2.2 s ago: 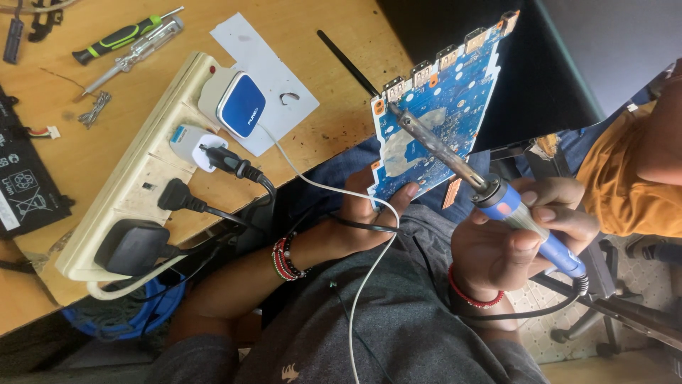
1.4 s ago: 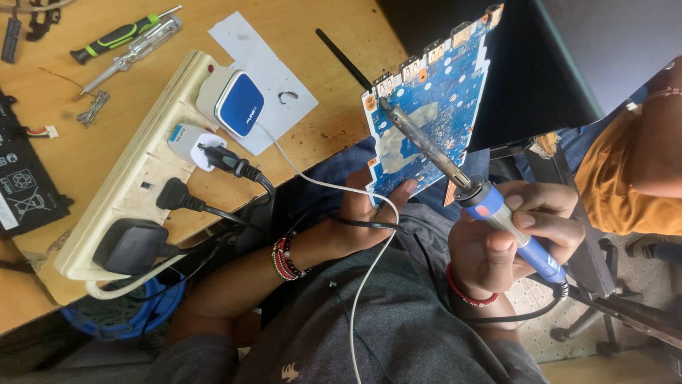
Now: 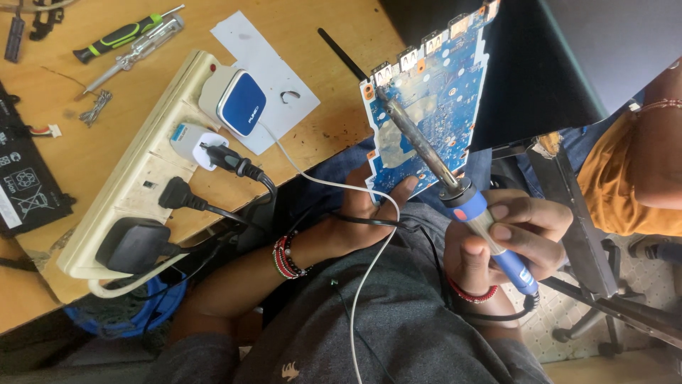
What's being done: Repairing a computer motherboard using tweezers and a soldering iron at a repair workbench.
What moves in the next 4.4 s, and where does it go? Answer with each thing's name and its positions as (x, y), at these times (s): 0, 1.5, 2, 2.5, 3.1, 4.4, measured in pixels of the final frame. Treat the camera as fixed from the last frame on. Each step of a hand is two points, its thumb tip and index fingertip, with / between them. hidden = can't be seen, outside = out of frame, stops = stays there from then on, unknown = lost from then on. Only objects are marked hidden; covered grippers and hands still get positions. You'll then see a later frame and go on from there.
right hand: (476, 252)/(508, 233) (491, 246)/(523, 230) (483, 252)/(511, 233) (480, 249)/(513, 234) (484, 255)/(518, 243) (475, 250)/(512, 236)

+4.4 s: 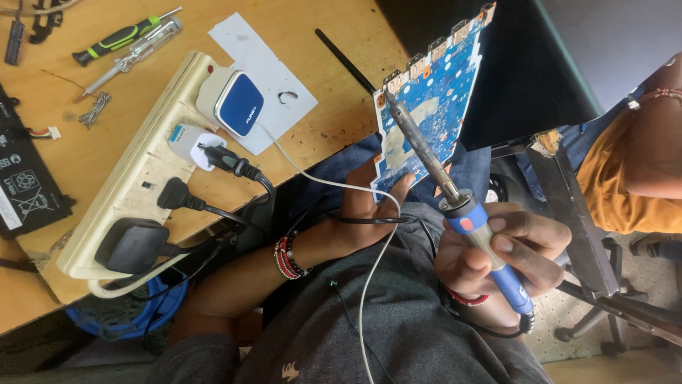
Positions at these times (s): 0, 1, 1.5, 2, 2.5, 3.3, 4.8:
blue-handled soldering iron: (462, 209) (469, 207) (466, 205) (476, 208) (474, 204) (469, 204) (479, 200)
right hand: (474, 249)/(511, 235) (492, 259)/(524, 240) (490, 257)/(521, 236) (501, 263)/(530, 242) (500, 259)/(527, 237) (493, 259)/(523, 238) (503, 252)/(529, 237)

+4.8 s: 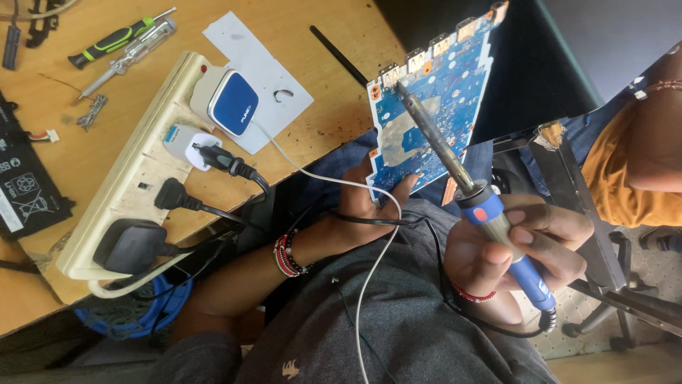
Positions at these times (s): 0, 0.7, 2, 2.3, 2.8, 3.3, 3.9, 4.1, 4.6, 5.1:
blue motherboard: (430, 109) (437, 112) (443, 117) stops
left hand: (414, 181)/(412, 161) (414, 184)/(400, 150) (418, 187)/(407, 152) (417, 186)/(403, 152) (419, 186)/(404, 152) stops
right hand: (502, 252)/(529, 236) (495, 252)/(526, 242) (471, 255)/(493, 260) (479, 268)/(504, 264) (479, 257)/(503, 251) (481, 258)/(505, 253) (479, 260)/(500, 254) (481, 262)/(500, 257) stops

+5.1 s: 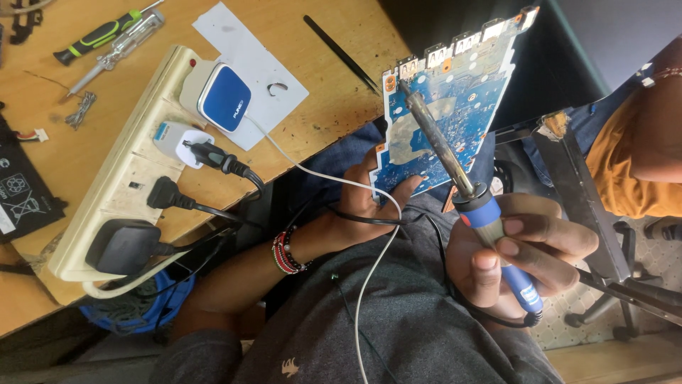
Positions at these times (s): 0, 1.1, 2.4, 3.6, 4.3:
blue motherboard: (444, 111) (446, 111) (443, 108) (430, 98) (426, 130)
blue-handled soldering iron: (476, 203) (477, 207) (472, 199) (487, 205) (526, 206)
left hand: (418, 183)/(406, 145) (418, 182)/(407, 147) (418, 183)/(413, 150) (419, 176)/(398, 128) (395, 166)/(394, 127)
right hand: (483, 262)/(495, 255) (486, 269)/(502, 255) (479, 253)/(504, 249) (501, 260)/(530, 253) (528, 263)/(546, 258)

